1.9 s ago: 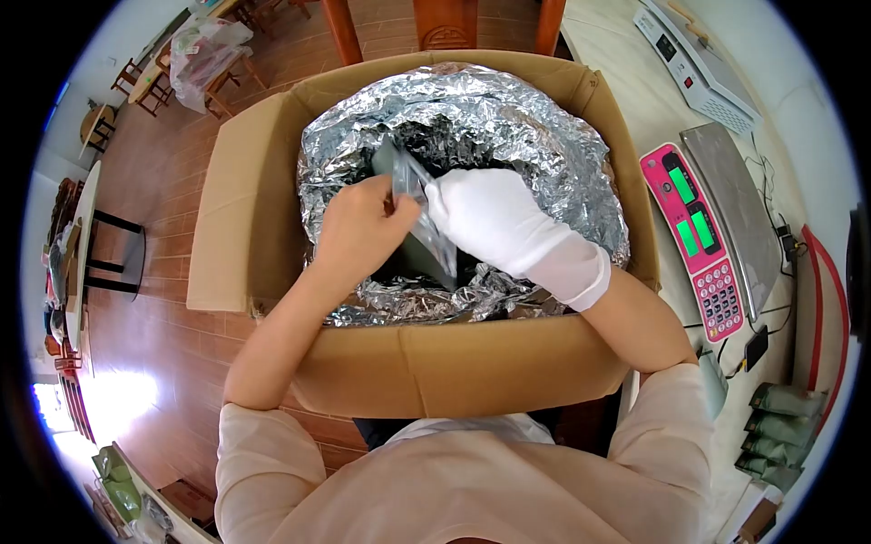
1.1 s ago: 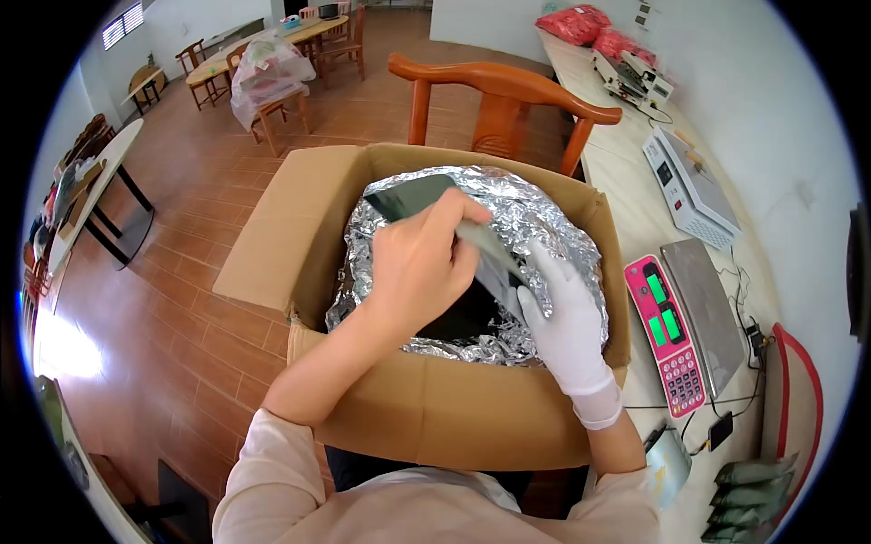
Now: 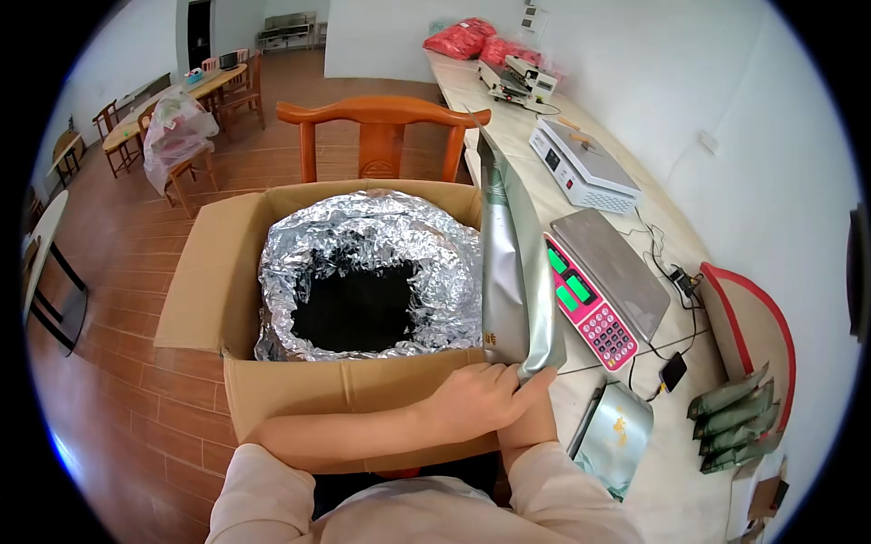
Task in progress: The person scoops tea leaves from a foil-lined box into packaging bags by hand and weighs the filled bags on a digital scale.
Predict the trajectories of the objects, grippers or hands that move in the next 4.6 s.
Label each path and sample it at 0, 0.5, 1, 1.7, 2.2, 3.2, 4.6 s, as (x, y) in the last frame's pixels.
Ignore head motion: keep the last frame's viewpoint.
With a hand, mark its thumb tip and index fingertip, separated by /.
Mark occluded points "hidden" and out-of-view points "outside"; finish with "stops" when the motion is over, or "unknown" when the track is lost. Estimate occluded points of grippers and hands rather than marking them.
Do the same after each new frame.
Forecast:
green and silver tea pouch: (517, 258) (546, 254) (514, 316) (566, 189) (503, 180) (317, 283) (315, 287)
left hand: (514, 387)/(550, 368) (551, 409)/(596, 396) (510, 249)/(525, 183) (513, 320)/(521, 233) (446, 258)/(494, 225) (301, 264)/(311, 266) (296, 271)/(303, 270)
right hand: (481, 278)/(475, 251) (507, 283)/(500, 253) (502, 273)/(495, 245) (468, 195)/(458, 173) (403, 185)/(397, 173) (368, 327)/(372, 322) (359, 286)/(347, 309)

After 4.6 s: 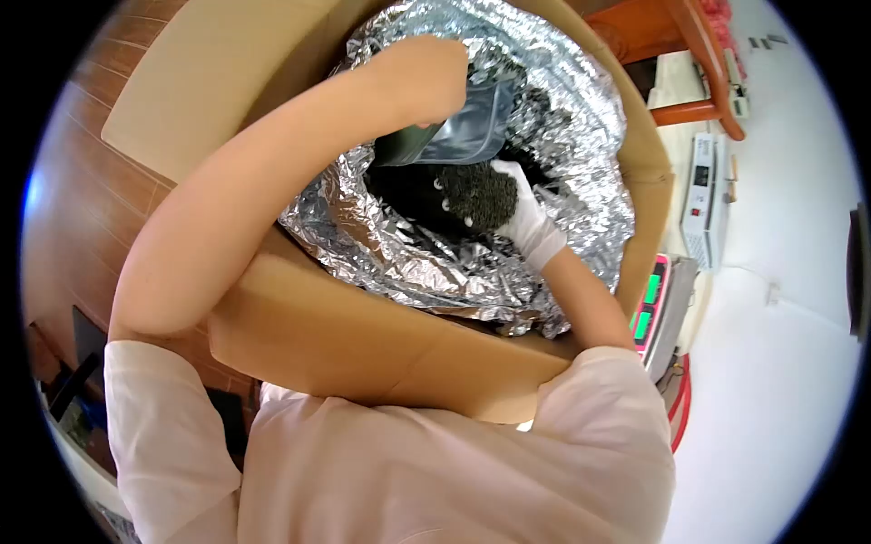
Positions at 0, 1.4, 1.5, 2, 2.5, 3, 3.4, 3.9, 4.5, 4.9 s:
green and silver tea pouch: (446, 131) (449, 119) (450, 119) (468, 123) (453, 114) (448, 127) (437, 159) (434, 156) (467, 114) (486, 114)
left hand: (436, 87)/(442, 88) (444, 81)/(456, 72) (451, 78)/(454, 78) (459, 73)/(455, 77) (450, 63)/(440, 69) (451, 97)/(442, 112) (462, 123)/(457, 143) (467, 111)/(459, 126) (491, 51)/(473, 60) (514, 54)/(493, 64)
right hand: (495, 161)/(453, 172) (488, 171)/(474, 174) (444, 169)/(443, 164) (370, 178)/(373, 174) (409, 170)/(391, 175) (502, 161)/(466, 157) (586, 148)/(541, 126) (567, 117)/(521, 116) (384, 146)/(380, 137) (381, 135)/(370, 130)

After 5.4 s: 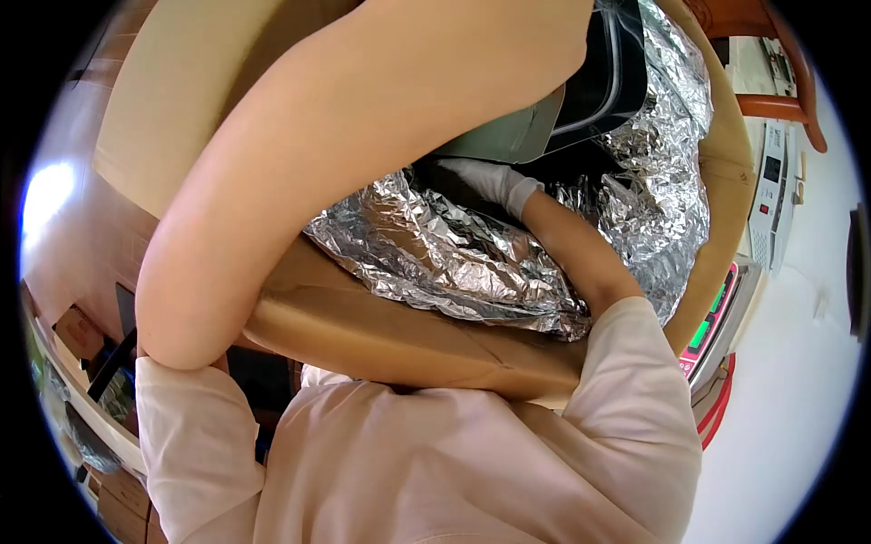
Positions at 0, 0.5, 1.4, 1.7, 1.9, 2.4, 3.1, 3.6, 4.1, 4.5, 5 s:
green and silver tea pouch: (551, 109) (503, 109) (490, 167) (509, 103) (509, 109) (530, 139) (513, 126) (495, 121) (488, 162) (513, 141) (521, 82)
left hand: (548, 40)/(525, 41) (512, 43)/(504, 44) (537, 123)/(520, 145) (525, 39)/(519, 50) (521, 39)/(510, 41) (534, 56)/(525, 55) (538, 56)/(526, 54) (513, 81)/(501, 98) (530, 108)/(520, 133) (548, 75)/(552, 79) outside
right hand: (433, 164)/(420, 167) (511, 132)/(474, 142) (657, 117)/(592, 106) (635, 137)/(588, 145) (523, 148)/(516, 150) (447, 177)/(462, 161) (492, 143)/(467, 147) (602, 175)/(547, 167) (673, 131)/(610, 114) (721, 145)/(657, 128) (501, 133)/(499, 116)

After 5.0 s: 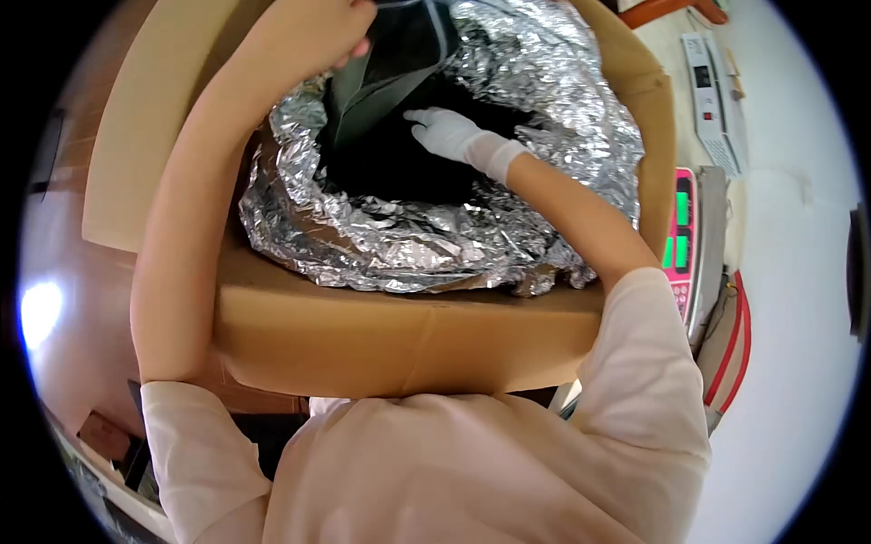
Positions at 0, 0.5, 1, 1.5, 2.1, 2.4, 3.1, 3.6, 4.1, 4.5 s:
green and silver tea pouch: (384, 68) (372, 67) (350, 70) (375, 93) (384, 147) (392, 133) (421, 105) (391, 91) (387, 107) (385, 119)
left hand: (351, 7)/(373, 1) outside outside/(352, 22) (365, 33)/(377, 35) (400, 90)/(416, 77) (399, 76)/(419, 66) (414, 65)/(432, 65) (382, 32)/(391, 36) (386, 49)/(388, 55) (384, 77)/(386, 88)
right hand: (413, 128)/(410, 115) (325, 180)/(326, 166) (362, 165)/(352, 179) (451, 117)/(414, 131) (520, 65)/(468, 64) (509, 53)/(461, 63) (468, 129)/(462, 96) (426, 157)/(430, 149) (391, 190)/(384, 174) (464, 127)/(454, 137)

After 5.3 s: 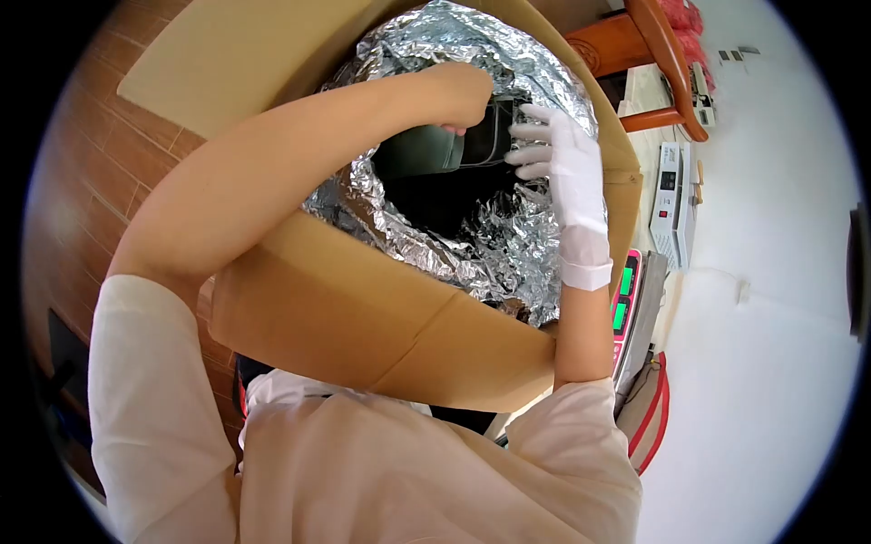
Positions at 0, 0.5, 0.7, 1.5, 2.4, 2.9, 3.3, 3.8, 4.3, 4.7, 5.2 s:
green and silver tea pouch: (438, 146) (451, 143) (487, 138) (696, 320) (675, 339) (688, 344) stops
left hand: (458, 112)/(451, 124) (510, 101)/(517, 97) (534, 80)/(531, 75) (511, 108)/(506, 112) (495, 96)/(491, 101) (511, 96)/(500, 100) (520, 75)/(520, 76) (535, 73)/(522, 75) (524, 66)/(511, 70) (519, 69)/(508, 63) (510, 78)/(494, 73)
right hand: (559, 112)/(529, 111) (497, 168)/(510, 168) (561, 175)/(562, 180) (750, 355)/(751, 350) (752, 353)/(751, 352) (693, 253)/(687, 249) (414, 190)/(418, 166) (371, 202)/(368, 179) (413, 146)/(395, 158) (417, 145)/(422, 168) (635, 181)/(628, 201)

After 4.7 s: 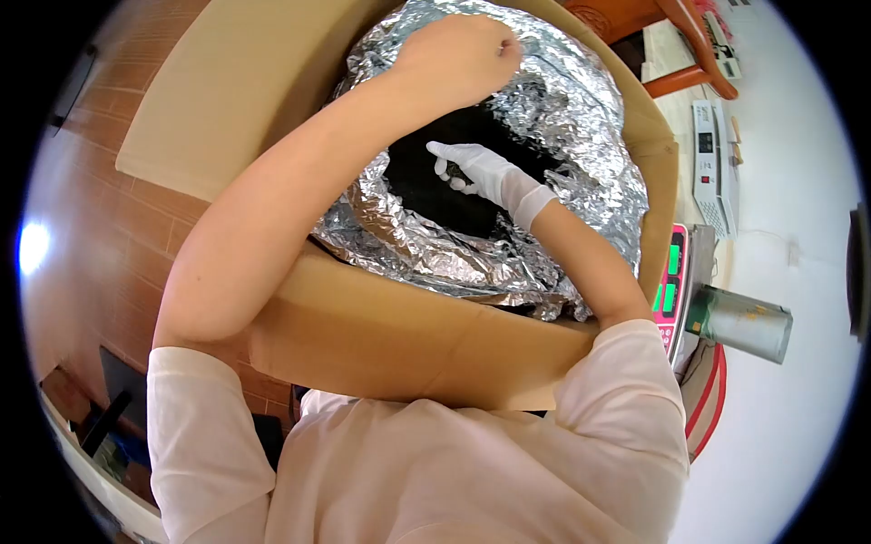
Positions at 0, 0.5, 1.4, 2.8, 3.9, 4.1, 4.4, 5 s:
left hand: (514, 53)/(503, 49) (507, 65)/(491, 61) (445, 53)/(447, 57) (458, 52)/(459, 57) (468, 51)/(460, 60) (481, 35)/(472, 39) (500, 17)/(487, 17) (491, 21)/(478, 24)
right hand: (431, 149)/(442, 171) (666, 158)/(661, 181) (800, 310)/(796, 314) (826, 334)/(818, 310) (580, 161)/(551, 158) (487, 191)/(476, 174) (405, 190)/(412, 163) (399, 185)/(388, 171)

